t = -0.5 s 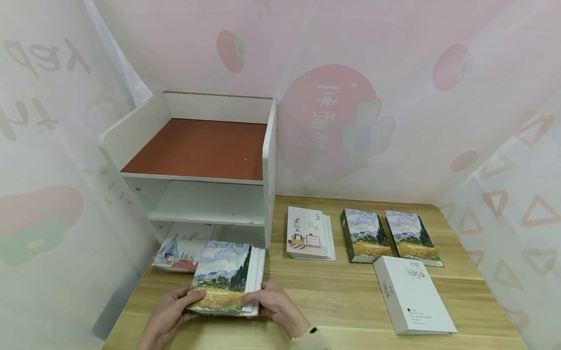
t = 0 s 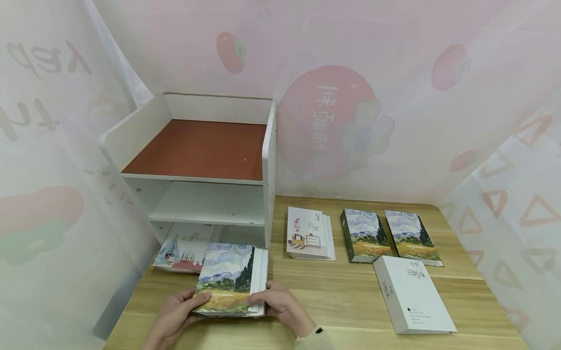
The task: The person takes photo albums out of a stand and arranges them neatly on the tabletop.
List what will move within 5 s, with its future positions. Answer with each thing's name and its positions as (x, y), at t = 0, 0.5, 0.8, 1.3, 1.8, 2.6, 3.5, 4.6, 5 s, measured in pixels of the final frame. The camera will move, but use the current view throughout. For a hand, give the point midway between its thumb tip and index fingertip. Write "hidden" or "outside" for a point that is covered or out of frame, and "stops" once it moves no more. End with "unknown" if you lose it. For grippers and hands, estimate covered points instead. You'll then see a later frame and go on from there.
wheat field painting photo album: (231, 279) (240, 278) (245, 280) (253, 279) (264, 279) (271, 278) (284, 276) (319, 283) (331, 285)
left hand: (197, 290) (210, 290) (213, 292) (223, 291) (234, 290) (239, 298) (253, 298) (286, 301) (297, 301)
right hand: (242, 297) (253, 296) (258, 297) (266, 297) (276, 294) (284, 295) (296, 291) (334, 298) (345, 300)

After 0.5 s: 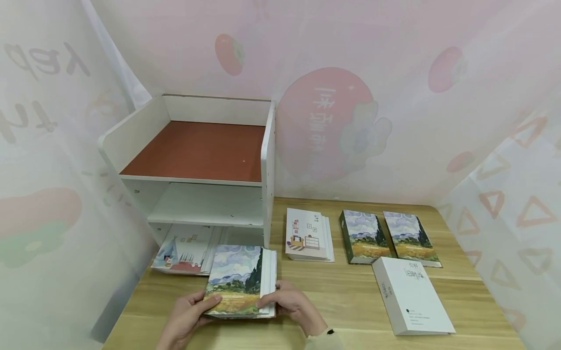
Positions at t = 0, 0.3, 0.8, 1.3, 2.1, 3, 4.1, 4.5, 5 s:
wheat field painting photo album: (239, 280) (244, 281) (252, 281) (263, 280) (270, 280) (283, 277) (318, 285) (330, 287) (334, 290)
left hand: (209, 292) (212, 294) (221, 293) (233, 292) (238, 300) (251, 300) (285, 303) (296, 303) (298, 304)
right hand: (251, 298) (256, 298) (264, 299) (275, 296) (283, 297) (295, 293) (333, 300) (344, 302) (350, 306)

